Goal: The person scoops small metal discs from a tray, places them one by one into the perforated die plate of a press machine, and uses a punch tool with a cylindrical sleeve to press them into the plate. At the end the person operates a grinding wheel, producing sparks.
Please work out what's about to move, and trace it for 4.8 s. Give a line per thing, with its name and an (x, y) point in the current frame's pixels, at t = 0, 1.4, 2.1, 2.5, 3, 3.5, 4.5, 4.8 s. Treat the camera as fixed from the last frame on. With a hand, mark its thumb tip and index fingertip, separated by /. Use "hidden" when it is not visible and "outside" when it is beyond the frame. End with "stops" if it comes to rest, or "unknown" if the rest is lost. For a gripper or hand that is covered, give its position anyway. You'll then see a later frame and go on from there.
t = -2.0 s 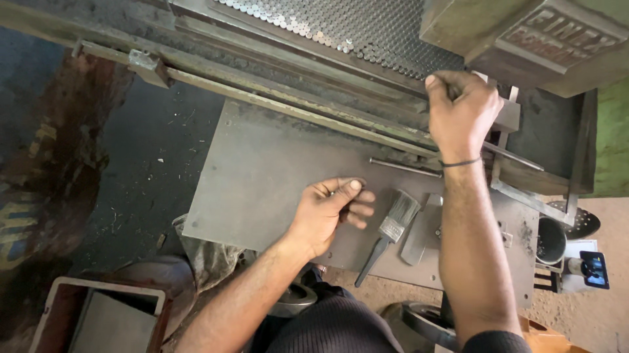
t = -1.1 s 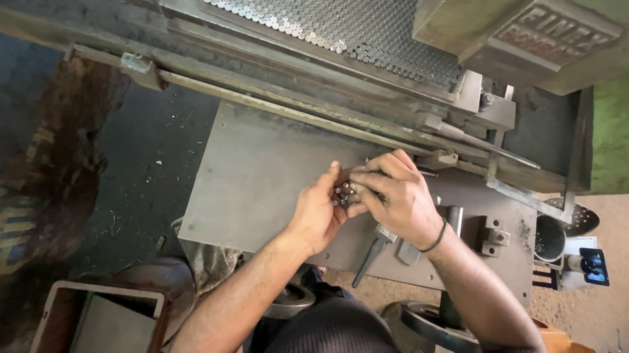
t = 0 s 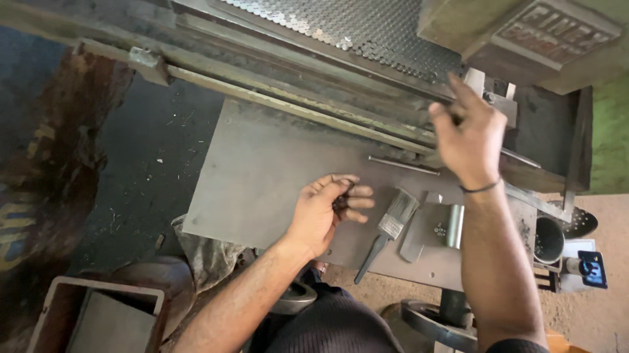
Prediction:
handful of small metal discs: (341, 202) hidden (346, 201) (350, 198) (344, 188) (344, 202) (353, 205) (348, 206)
left hand: (345, 180)/(356, 181) (357, 184)/(369, 172) (349, 184)/(367, 181) (350, 180)/(370, 179) (358, 200)/(370, 170) (351, 183)/(360, 181) (351, 183)/(370, 179) (351, 180)/(364, 184)
right hand: (435, 105)/(449, 76) (447, 99)/(450, 101) (444, 96)/(445, 85) (414, 144)/(414, 132) (421, 140)/(428, 136) (448, 87)/(455, 87) (379, 190)/(378, 184) (456, 108)/(458, 107)

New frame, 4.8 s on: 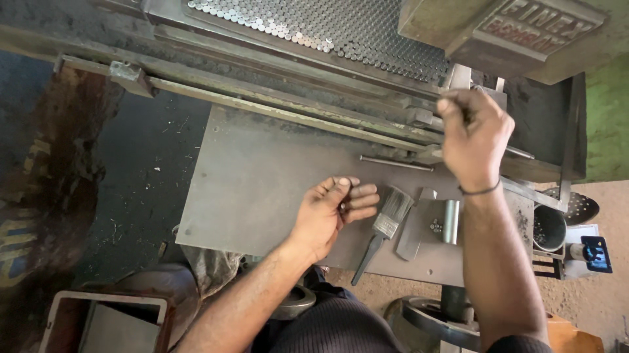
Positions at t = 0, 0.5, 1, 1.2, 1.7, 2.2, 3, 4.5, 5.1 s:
left hand: (344, 180)/(357, 183) (339, 183)/(354, 184) (340, 186)/(355, 184) (334, 183)/(356, 187) (328, 177)/(367, 190) (338, 182)/(371, 189) (351, 207)/(362, 195) (353, 199)/(366, 182) (351, 196)/(364, 185)
right hand: (445, 103)/(447, 101) (454, 92)/(447, 95) (423, 135)/(425, 120) (398, 180)/(392, 169) (368, 199)/(358, 187) (363, 210)/(362, 199) (441, 80)/(447, 76) (416, 143)/(419, 138) (442, 116)/(441, 86)

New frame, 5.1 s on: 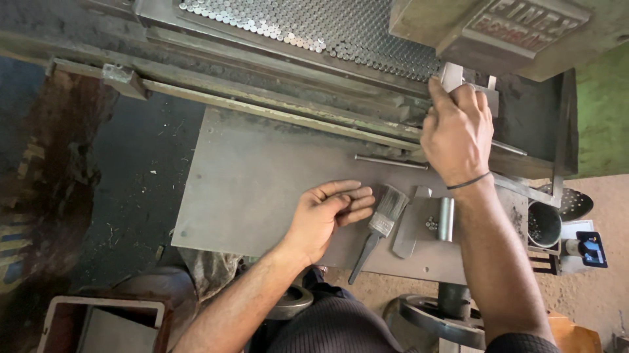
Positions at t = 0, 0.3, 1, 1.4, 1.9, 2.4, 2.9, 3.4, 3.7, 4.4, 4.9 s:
long steel chuck lever: (497, 144) (497, 144) (497, 144) (497, 144) (497, 144) (497, 144) (463, 130) (490, 99) (512, 92) (418, 92) (346, 91)
left hand: (347, 195)/(359, 184) (342, 188)/(361, 185) (330, 171)/(363, 176) (340, 184)/(355, 177) (335, 195)/(345, 178) (333, 198)/(344, 183) (309, 222)/(323, 217) (258, 298)/(230, 278) (279, 312)/(221, 286) (274, 312)/(222, 277) (271, 315)/(218, 286)
right hand: (434, 114)/(433, 84) (439, 110)/(440, 86) (355, 214)/(348, 201) (382, 171)/(385, 170) (426, 112)/(435, 85) (468, 106)/(470, 91) (484, 142)/(498, 137) (551, 102)/(577, 97) (585, 86)/(587, 90) (337, 0)/outside (264, 77)/(266, 68)

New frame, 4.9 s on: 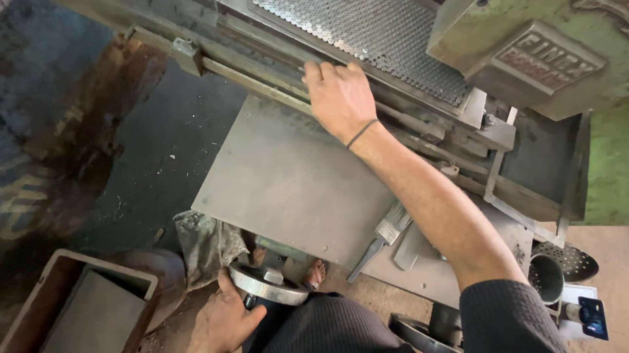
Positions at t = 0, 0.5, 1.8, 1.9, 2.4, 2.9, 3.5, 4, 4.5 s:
thin steel punch rod: (404, 177) (404, 177) (389, 189) (388, 191) (405, 159) (400, 138) (408, 134) (409, 136) (406, 142)
thick shiny steel cylinder: (450, 241) (450, 241) (454, 246) (455, 246) (462, 272) (439, 279) (443, 263) (406, 232) (416, 233)
left hand: (263, 307)/(218, 269) (296, 263)/(297, 240) (365, 185)/(368, 182) (365, 186)/(369, 180) (417, 151)/(408, 146) (409, 139)/(403, 132) (421, 134)/(411, 126) (424, 138)/(411, 129) (419, 142)/(408, 134)
right hand: (307, 81)/(310, 74) (432, 197)/(437, 185) (452, 244)/(460, 225) (454, 247)/(461, 226) (464, 273)/(469, 244) (441, 280)/(444, 249) (428, 269)/(467, 242) (379, 215)/(400, 230) (386, 229)/(413, 253)

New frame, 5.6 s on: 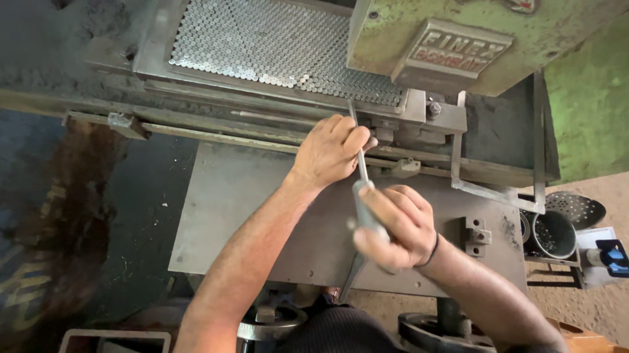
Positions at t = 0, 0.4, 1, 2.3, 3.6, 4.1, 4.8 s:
thin steel punch rod: (359, 145) (353, 148) (350, 145) (297, 139) (306, 199) (313, 219) (313, 219)
thick shiny steel cylinder: (371, 221) (377, 236) (365, 220) (327, 217) (336, 208) (333, 221) (333, 221)
left hand: (374, 141)/(360, 139) (369, 141)/(353, 139) (368, 136)/(352, 134) (317, 124)/(302, 124) (318, 208)/(307, 214) (306, 211)/(309, 190) (310, 225)/(314, 192)
right hand: (351, 225)/(364, 236) (353, 239)/(375, 265) (348, 232)/(365, 260) (309, 228)/(318, 245) (327, 207)/(329, 183) (319, 215)/(320, 201) (317, 223)/(312, 215)

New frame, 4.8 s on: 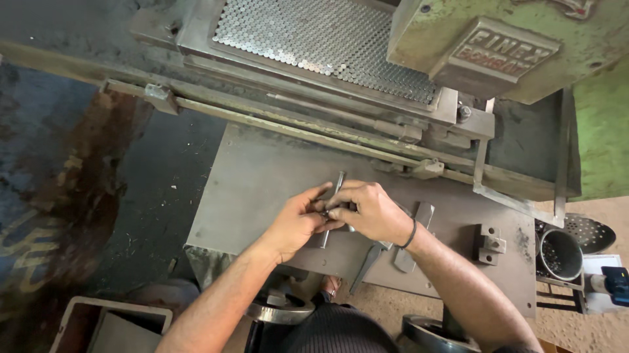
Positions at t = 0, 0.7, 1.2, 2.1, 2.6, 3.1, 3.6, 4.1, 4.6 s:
thick shiny steel cylinder: (352, 224) (352, 224) (352, 224) (355, 207) (326, 68) (328, 56) (327, 59) (347, 39) (332, 56)
left hand: (326, 217)/(332, 185) (309, 111)/(307, 90) (325, 109)/(328, 73) (330, 106)/(330, 74) (335, 99)/(322, 72) stops
right hand: (335, 214)/(331, 206) (337, 84)/(338, 78) (353, 98)/(340, 73) (349, 199)/(349, 176) (355, 75)/(356, 45) (358, 56)/(357, 25) (359, 54)/(363, 23) (368, 41)/(381, 4) (358, 52)/(366, 17)

